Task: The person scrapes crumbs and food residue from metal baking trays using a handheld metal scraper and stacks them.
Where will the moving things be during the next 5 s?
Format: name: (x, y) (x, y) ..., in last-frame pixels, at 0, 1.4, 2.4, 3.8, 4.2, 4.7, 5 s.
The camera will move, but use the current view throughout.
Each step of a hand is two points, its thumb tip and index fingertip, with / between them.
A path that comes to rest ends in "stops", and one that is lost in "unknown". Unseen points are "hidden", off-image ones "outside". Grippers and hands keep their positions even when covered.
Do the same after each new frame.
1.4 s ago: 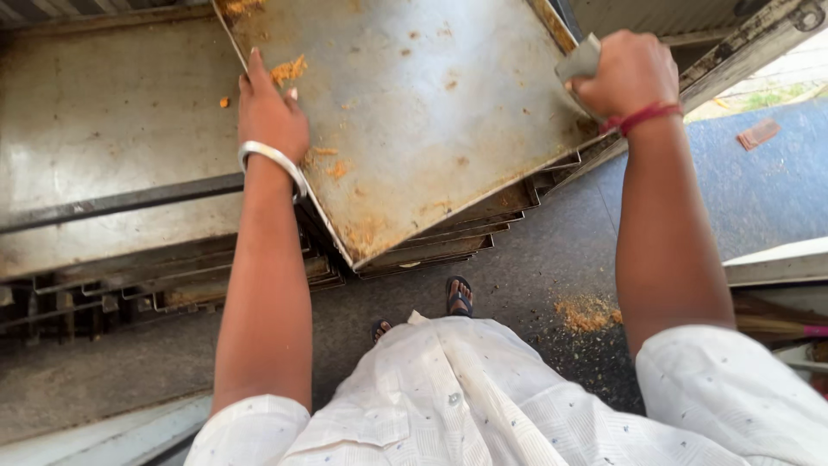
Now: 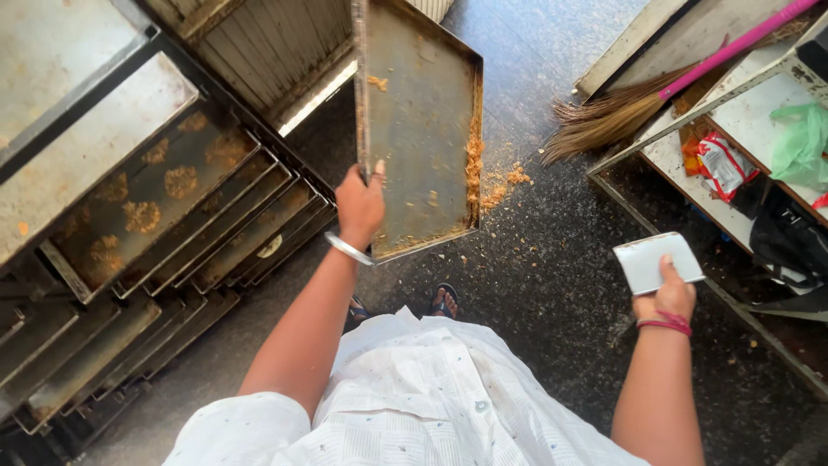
flat metal scraper: (657, 261) (539, 166) (559, 70) (609, 110) (515, 144) (549, 167) (565, 178)
mostly bare metal baking tray: (419, 129) (535, 48) (510, 112) (496, 18) outside (601, 29) (463, 84)
left hand: (382, 163)/(368, 167) (462, 101)/(447, 106) (422, 166)/(414, 180) (351, 115)/(349, 119) (363, 90)/(364, 103) (480, 75)/(496, 55) (372, 121)/(367, 115)
right hand: (664, 256)/(665, 246) (550, 161)/(564, 153) (542, 70)/(563, 55) (565, 114)/(578, 107) (521, 156)/(534, 152) (600, 79)/(587, 70) (581, 175)/(569, 168)

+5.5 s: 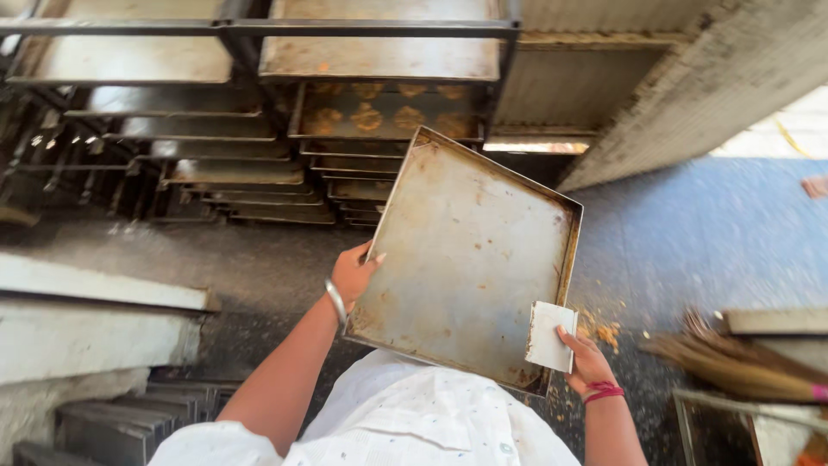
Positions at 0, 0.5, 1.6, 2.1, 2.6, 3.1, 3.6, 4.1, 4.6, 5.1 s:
flat metal scraper: (551, 337) (469, 267) (490, 179) (473, 101) (518, 324) (473, 288) (473, 251) (472, 257) (471, 263) (496, 314)
mostly bare metal baking tray: (468, 259) (341, 215) (268, 150) stops
baking tray with round orange residue marks: (388, 110) (388, 110) (388, 110) (388, 110) (388, 110) (263, 181) (220, 218) (257, 322) (199, 211) (167, 109)
left hand: (383, 260)/(383, 243) (280, 258)/(287, 258) (213, 254)/(264, 250) (277, 170)/(317, 174) (318, 176)/(329, 172) (330, 173)/(336, 177) (319, 267)/(332, 260) (269, 372)/(295, 349) (270, 278)/(290, 256) (258, 136)/(299, 138)
right hand: (565, 331)/(555, 328) (475, 261)/(476, 260) (500, 176)/(488, 166) (485, 113)/(477, 108) (530, 328)/(523, 320) (488, 287)/(482, 282) (486, 244)/(479, 245) (472, 237)/(466, 242) (483, 254)/(479, 258) (502, 303)/(492, 307)

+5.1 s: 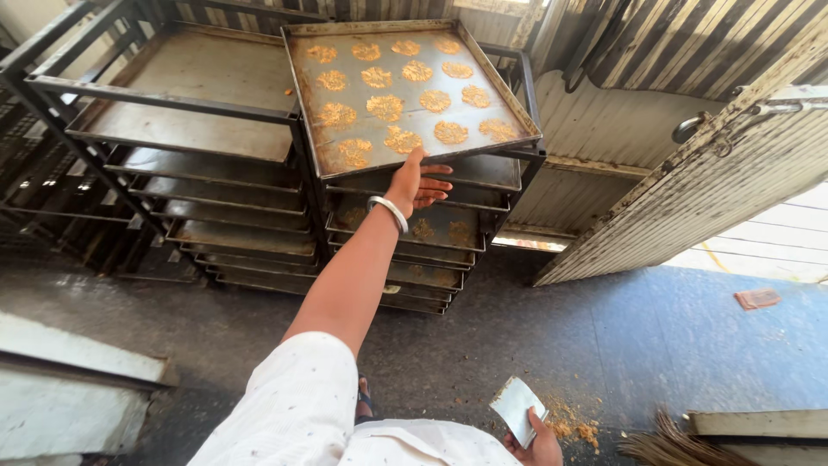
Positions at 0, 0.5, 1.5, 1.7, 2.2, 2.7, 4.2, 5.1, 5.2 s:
flat metal scraper: (519, 409) (490, 318) (499, 110) (486, 87) (503, 123) (476, 86) (501, 120) (509, 141) (511, 148)
baking tray with round orange residue marks: (404, 95) (378, 131) (417, 106) (418, 102) (409, 98) stops
left hand: (419, 150)/(442, 167) (425, 281)/(437, 274) (343, 105)/(304, 72) (342, 105)/(311, 75) (337, 105)/(284, 66) (331, 95)/(282, 65) (330, 93)/(296, 70) (320, 97)/(280, 67) (322, 96)/(282, 65)
right hand: (531, 398)/(516, 401) (497, 325)/(503, 305) (523, 111)/(504, 106) (503, 89)/(497, 83) (518, 124)/(512, 113) (497, 99)/(507, 96) (509, 133)/(517, 123) (513, 154)/(537, 140) (516, 158)/(536, 142)

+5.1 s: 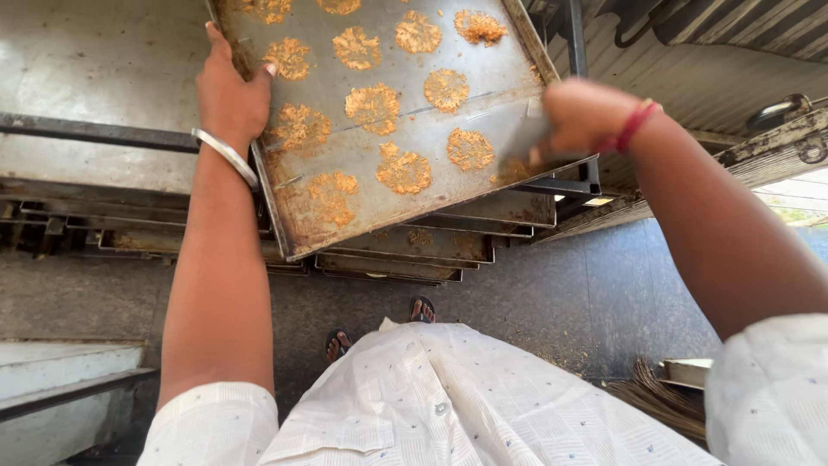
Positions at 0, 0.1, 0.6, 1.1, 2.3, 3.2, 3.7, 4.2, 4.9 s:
flat metal scraper: (530, 129) (533, 140) (534, 139) (504, 79) hidden outside outside outside (471, 9)
left hand: (270, 67)/(203, 21) (272, 66)/(205, 18) (272, 68)/(204, 21) (284, 71)/(212, 21) (283, 66)/(220, 18) (285, 61)/(220, 11) stops
right hand: (537, 149)/(566, 128) (540, 154)/(564, 132) (545, 152)/(546, 130) (515, 80)/(517, 77) unknown

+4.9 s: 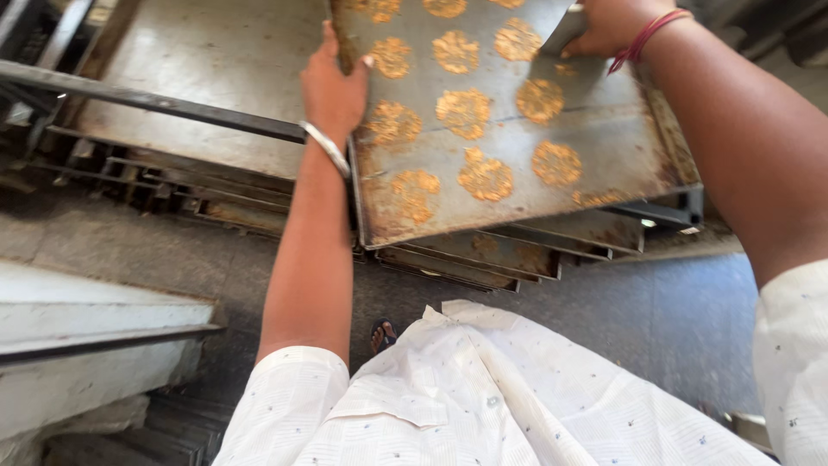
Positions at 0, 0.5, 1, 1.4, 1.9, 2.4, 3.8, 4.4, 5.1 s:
flat metal scraper: (563, 31) (546, 45) (535, 10) (538, 39) (521, 19) (522, 37) (493, 38) outside (499, 13)
right hand: (562, 51)/(585, 26) (550, 68)/(567, 34) (535, 34)/(564, 16) (542, 59)/(561, 31) (528, 39)/(557, 13) (530, 56)/(545, 30) (505, 58)/(530, 26) (527, 4)/outside (511, 35)/(533, 7)

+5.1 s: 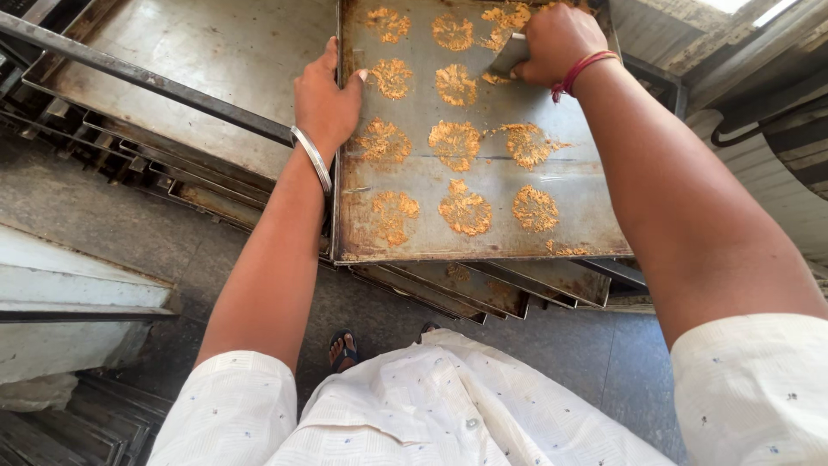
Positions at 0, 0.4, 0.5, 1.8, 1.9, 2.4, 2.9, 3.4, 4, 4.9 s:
flat metal scraper: (508, 54) (496, 8) (495, 6) outside (495, 3) (588, 159) (527, 105) (563, 169) (544, 168) (515, 71)
left hand: (360, 73)/(334, 35) (363, 74)/(342, 35) (362, 76)/(343, 38) (359, 71)/(343, 34) (360, 69)/(344, 33) (368, 73)/(352, 38) (368, 71)/(353, 34) (372, 71)/(355, 32) (366, 72)/(353, 35) (364, 62)/(351, 27)
right hand: (518, 77)/(541, 54) (503, 33)/(516, 2) (499, 25)/(517, 5) (501, 10)/outside (501, 23)/(525, 1) (587, 169)/(598, 144) (540, 113)/(549, 112) (574, 178)/(577, 170) (545, 176)/(559, 170) (525, 88)/(531, 76)

